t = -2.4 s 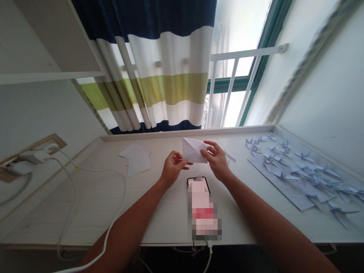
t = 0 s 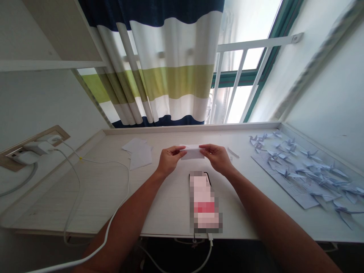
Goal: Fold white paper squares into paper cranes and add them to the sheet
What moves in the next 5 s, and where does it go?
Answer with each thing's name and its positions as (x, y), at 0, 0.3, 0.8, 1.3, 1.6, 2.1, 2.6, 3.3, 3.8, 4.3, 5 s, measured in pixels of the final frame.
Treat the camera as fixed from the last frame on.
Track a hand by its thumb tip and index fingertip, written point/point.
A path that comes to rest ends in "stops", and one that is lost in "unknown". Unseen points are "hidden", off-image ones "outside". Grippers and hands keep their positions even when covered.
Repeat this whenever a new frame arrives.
left hand: (188, 152)/(186, 147) (187, 151)/(186, 145) (188, 152)/(184, 143) (189, 152)/(188, 151) (188, 151)/(187, 149) (187, 149)/(179, 144) (188, 152)/(185, 145) (189, 152)/(187, 148) (187, 150)/(184, 146) (188, 151)/(186, 146) (189, 152)/(187, 148)

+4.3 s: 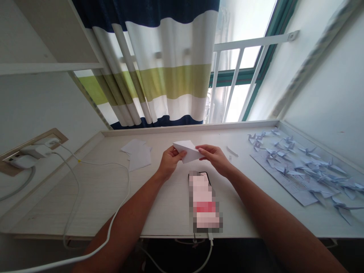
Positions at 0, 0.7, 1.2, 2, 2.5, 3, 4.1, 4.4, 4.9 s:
white origami paper square: (188, 151) (190, 149) (192, 151) (193, 151) (192, 152) (191, 154) (193, 159) (183, 150) (196, 162)
left hand: (186, 151)/(184, 146) (188, 152)/(186, 148) (182, 158)/(190, 148) (189, 155)/(188, 148) (187, 153)/(186, 148) (187, 152)/(186, 150) (190, 153)/(187, 156) (178, 145)/(177, 148) (190, 152)/(189, 148)
right hand: (199, 149)/(195, 148) (200, 149)/(198, 143) (206, 143)/(200, 145) (198, 154)/(196, 149) (199, 151)/(197, 148) (198, 151)/(198, 150) (197, 152)/(196, 157) (209, 140)/(207, 145) (197, 153)/(189, 154)

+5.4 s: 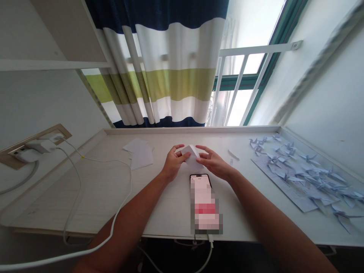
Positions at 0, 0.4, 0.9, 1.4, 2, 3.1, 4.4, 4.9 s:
left hand: (191, 152)/(184, 145) (190, 152)/(186, 144) (190, 154)/(189, 149) (189, 155)/(189, 150) (190, 152)/(189, 153) (190, 152)/(188, 155) (197, 161)/(191, 156) (195, 159)/(191, 160)
right hand: (198, 158)/(194, 147) (201, 152)/(200, 148) (201, 153)/(200, 150) (200, 155)/(198, 152) (199, 153)/(198, 154) (201, 154)/(200, 157) (194, 159)/(192, 160) (194, 157)/(193, 160)

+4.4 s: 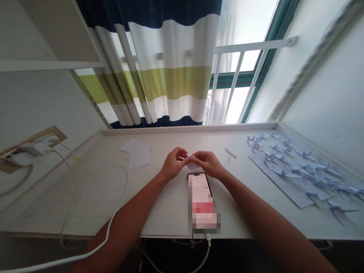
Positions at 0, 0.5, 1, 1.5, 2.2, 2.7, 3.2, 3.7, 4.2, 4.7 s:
white origami paper square: (192, 162) (191, 162) (192, 159) (192, 159) (191, 159) (194, 160) (195, 160) (189, 153) (185, 152) (188, 155)
left hand: (193, 159)/(187, 155) (191, 158)/(188, 159) (197, 164)/(197, 162) (197, 162)/(197, 164) (198, 165)/(195, 165) (199, 166)/(198, 167) (200, 165)/(197, 169) (192, 154)/(194, 156) (188, 153)/(191, 154) (190, 155)/(193, 157)
right hand: (190, 158)/(189, 159) (191, 156)/(190, 159) (193, 154)/(193, 158) (193, 152)/(193, 158) (193, 153)/(194, 160) (192, 155)/(194, 161) (191, 154)/(193, 158) (194, 151)/(194, 159) (193, 156)/(188, 156) (195, 160)/(190, 158)

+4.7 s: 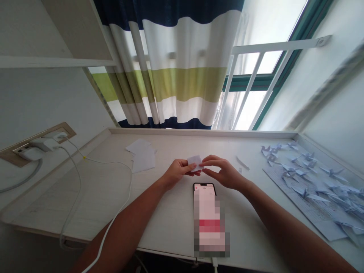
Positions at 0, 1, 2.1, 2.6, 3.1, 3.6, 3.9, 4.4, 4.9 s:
white origami paper square: (195, 163) (200, 170) (199, 170) (199, 177) (199, 174) (199, 176) (200, 173) stops
left hand: (198, 164)/(201, 166) (203, 171)/(203, 175) (201, 170)/(192, 178) (202, 179)/(193, 184) (201, 173)/(194, 179) (202, 178)/(194, 184) (203, 174)/(195, 182) (201, 171)/(196, 178) (201, 171)/(197, 178)
right hand: (203, 170)/(198, 167) (203, 171)/(202, 173) (206, 177)/(201, 173) (206, 181)/(202, 179) (204, 176)/(202, 174) (206, 179)/(204, 179) (205, 172)/(204, 173) (206, 172)/(201, 169) (205, 173)/(202, 172)

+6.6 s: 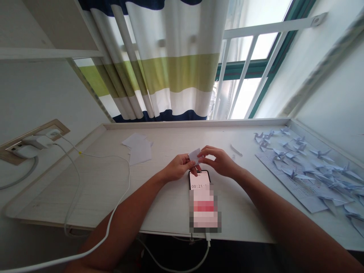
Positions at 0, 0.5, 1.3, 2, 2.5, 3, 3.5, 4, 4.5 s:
right hand: (199, 159)/(198, 159) (199, 162)/(198, 162) (198, 155)/(199, 157) (198, 156)/(199, 156) (198, 155)/(198, 156) (197, 154)/(199, 149) (197, 155)/(197, 157) (197, 153)/(200, 158) (195, 158)/(196, 159)

